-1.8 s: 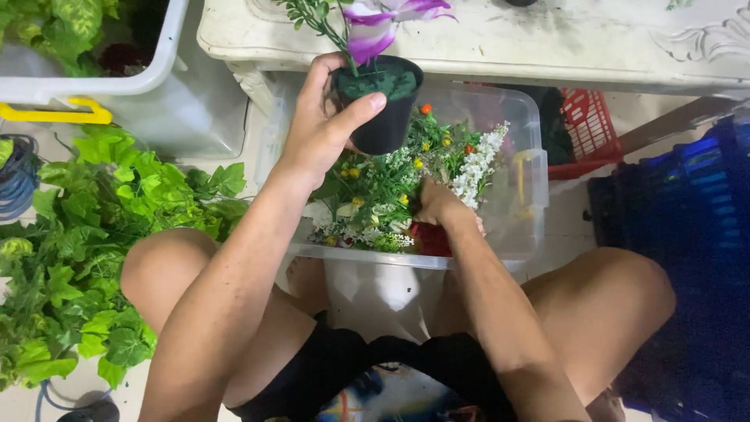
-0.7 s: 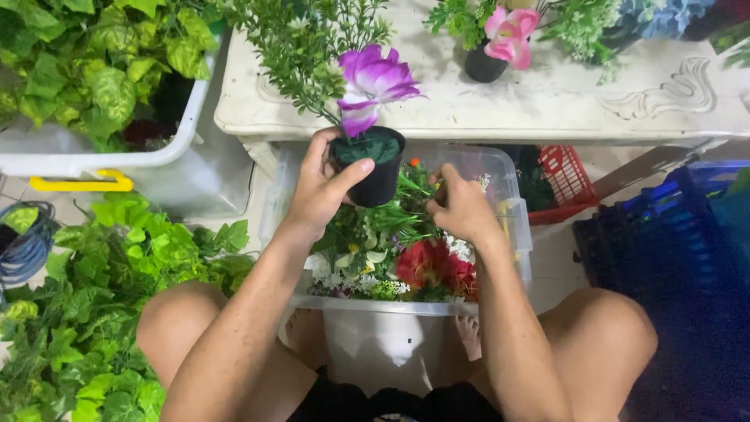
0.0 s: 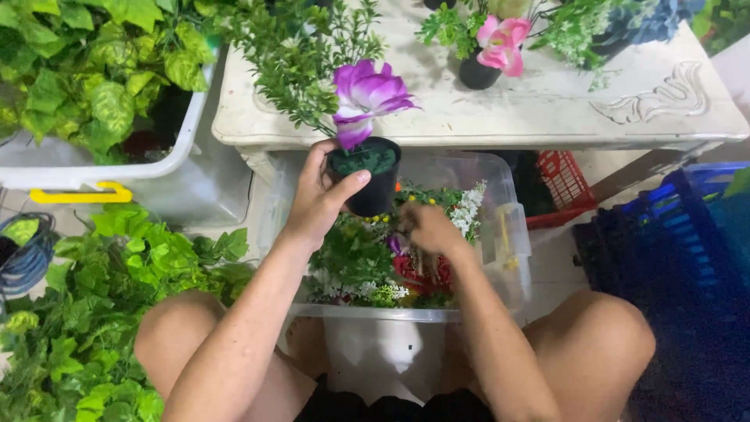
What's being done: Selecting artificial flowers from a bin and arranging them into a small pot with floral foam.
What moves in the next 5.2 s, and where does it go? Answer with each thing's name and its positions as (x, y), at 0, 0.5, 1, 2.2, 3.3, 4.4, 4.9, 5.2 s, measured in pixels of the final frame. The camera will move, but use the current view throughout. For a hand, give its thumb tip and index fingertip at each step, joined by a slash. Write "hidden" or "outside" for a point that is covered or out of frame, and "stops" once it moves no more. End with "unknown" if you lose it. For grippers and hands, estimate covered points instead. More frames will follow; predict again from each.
black pot with purple flower and greenery: (366, 175) (365, 174) (367, 174) (367, 178) (365, 175) (352, 163) (345, 158) (340, 157)
green leafy sprig with tiny white blossoms: hidden hidden (436, 230) (444, 220) (416, 192) (430, 171) (451, 156) (477, 148)
white flower spike: (468, 209) (468, 209) (420, 188) (371, 247) stops
red flower bunch: (422, 272) (422, 272) (422, 272) (418, 257) (421, 266) stops
left hand: (370, 171)/(352, 145) (374, 175)/(353, 143) (371, 173)/(350, 145) (370, 175)/(352, 148) (367, 171)/(348, 146) (351, 157)/(331, 134) (344, 152)/(323, 130) (341, 149)/(318, 131)
right hand: (415, 233)/(402, 217) (391, 261)/(407, 230) (367, 243)/(357, 219) (430, 262)/(438, 262) (440, 200)/(433, 179) (462, 184)/(461, 189) (489, 176)/(491, 189) (510, 167)/(505, 177)

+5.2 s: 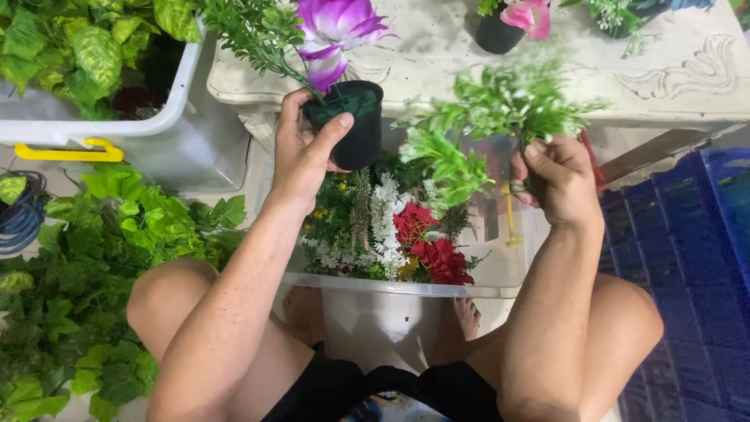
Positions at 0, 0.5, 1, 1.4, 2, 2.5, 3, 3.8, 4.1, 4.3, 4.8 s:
black pot with purple flower and greenery: (347, 123) (368, 139) (376, 151) (388, 160) (392, 169) (396, 176) stops
green leafy sprig with tiny white blossoms: (498, 120) (563, 99) (500, 109) (566, 110) (586, 98) (572, 95) (568, 95) (558, 91) (552, 90) (547, 90) (535, 90)
left hand: (349, 114)/(323, 92) (376, 137)/(348, 106) (393, 156)/(362, 119) (412, 173)/(376, 132) (423, 187)/(387, 137) (425, 184)/(384, 146) (414, 180)/(382, 155) stops
right hand: (530, 142)/(523, 153) (526, 162)/(539, 136) (487, 143)/(510, 108) (504, 142)/(543, 124) (508, 120)/(508, 112) (493, 121)/(499, 112) (500, 116)/(506, 108) (490, 118)/(496, 108) (486, 119)/(492, 108) (485, 122)/(488, 110) (478, 123)/(482, 108)

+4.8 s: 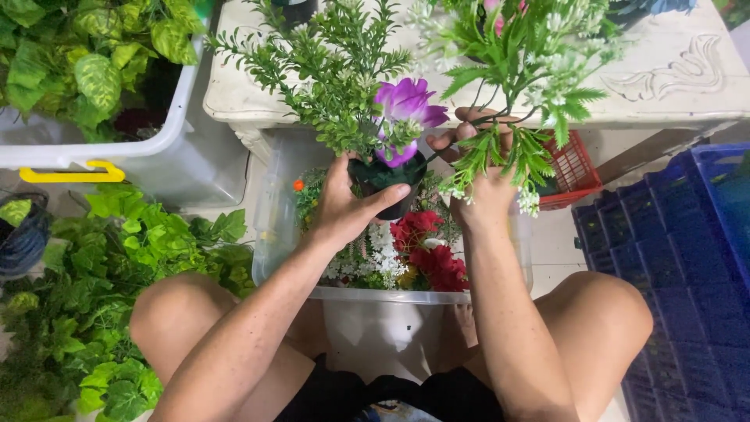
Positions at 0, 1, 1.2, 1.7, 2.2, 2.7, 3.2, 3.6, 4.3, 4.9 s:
green leafy sprig with tiny white blossoms: (518, 94) (489, 87) (490, 87) (469, 90) (472, 92) (461, 86) (464, 88) (469, 80) (464, 83) (471, 81)
left hand: (407, 185)/(372, 156) (404, 181)/(375, 137) (407, 189)/(388, 151) (410, 189)/(389, 143) (413, 184)/(385, 149) (412, 190)/(380, 142) (403, 190)/(399, 161) (407, 191)/(398, 166) (408, 193)/(400, 167) (423, 191)/(387, 144)
right hand: (464, 128)/(468, 113) (436, 183)/(444, 183) (439, 157)/(441, 135) (437, 172)/(423, 160) (472, 160)/(462, 142) (426, 158)/(425, 163) (431, 152)/(434, 144) (431, 149)/(436, 153) (426, 164)/(438, 158) (444, 168)/(433, 152)

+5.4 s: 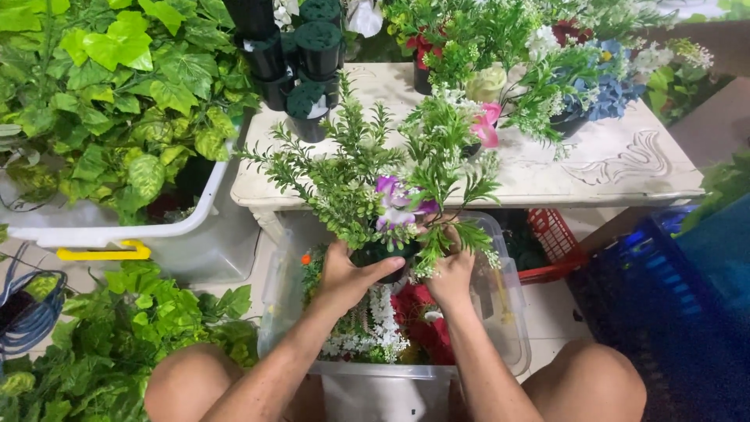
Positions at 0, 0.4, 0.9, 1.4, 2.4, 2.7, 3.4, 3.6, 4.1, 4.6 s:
black pot with purple flower and greenery: (382, 254) (381, 255) (374, 254) (374, 249) (378, 238) (379, 240) (386, 254) (388, 257) (392, 232) (389, 247)
green leafy sprig with tiny white blossoms: (448, 173) (446, 179) (442, 173) (441, 167) (468, 163) (457, 166) (461, 232) (446, 233) (417, 174) (324, 159)
left hand: (407, 261)/(374, 235) (397, 264)/(387, 241) (400, 262)/(375, 229) (395, 257)/(377, 230) (365, 238)/(357, 215) (362, 229)/(356, 209) (347, 235)/(359, 217) (350, 232)/(361, 213) (379, 233)/(370, 207) (358, 225)/(360, 214)
right hand: (426, 246)/(437, 238) (420, 245)/(435, 227) (422, 243)/(437, 231) (423, 234)/(427, 213) (405, 238)/(420, 216) (383, 253)/(412, 223) (381, 270)/(391, 267) (384, 254)/(378, 264) (382, 254)/(413, 221) (425, 221)/(416, 212)

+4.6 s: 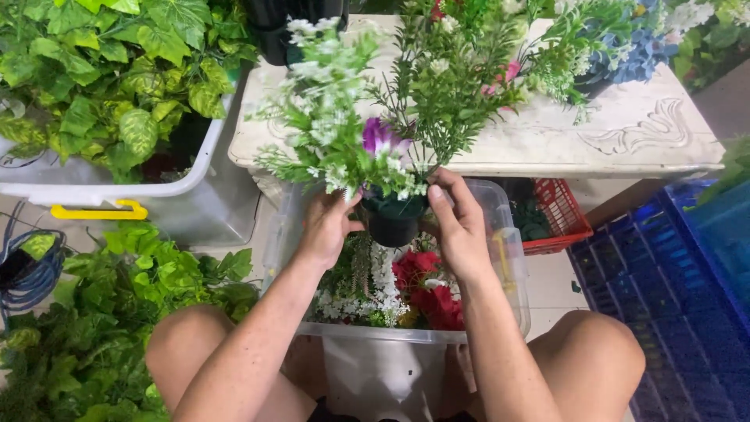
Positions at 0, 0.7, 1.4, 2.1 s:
green leafy sprig with tiny white blossoms: (326, 117) (325, 100) (331, 90) (322, 100)
left hand: (361, 190)/(363, 180) (370, 192)/(377, 176) (365, 183)/(377, 172) (375, 199)/(367, 179)
right hand: (433, 187)/(424, 178) (429, 191)/(416, 187) (426, 193)/(414, 186) (417, 201)/(420, 185)

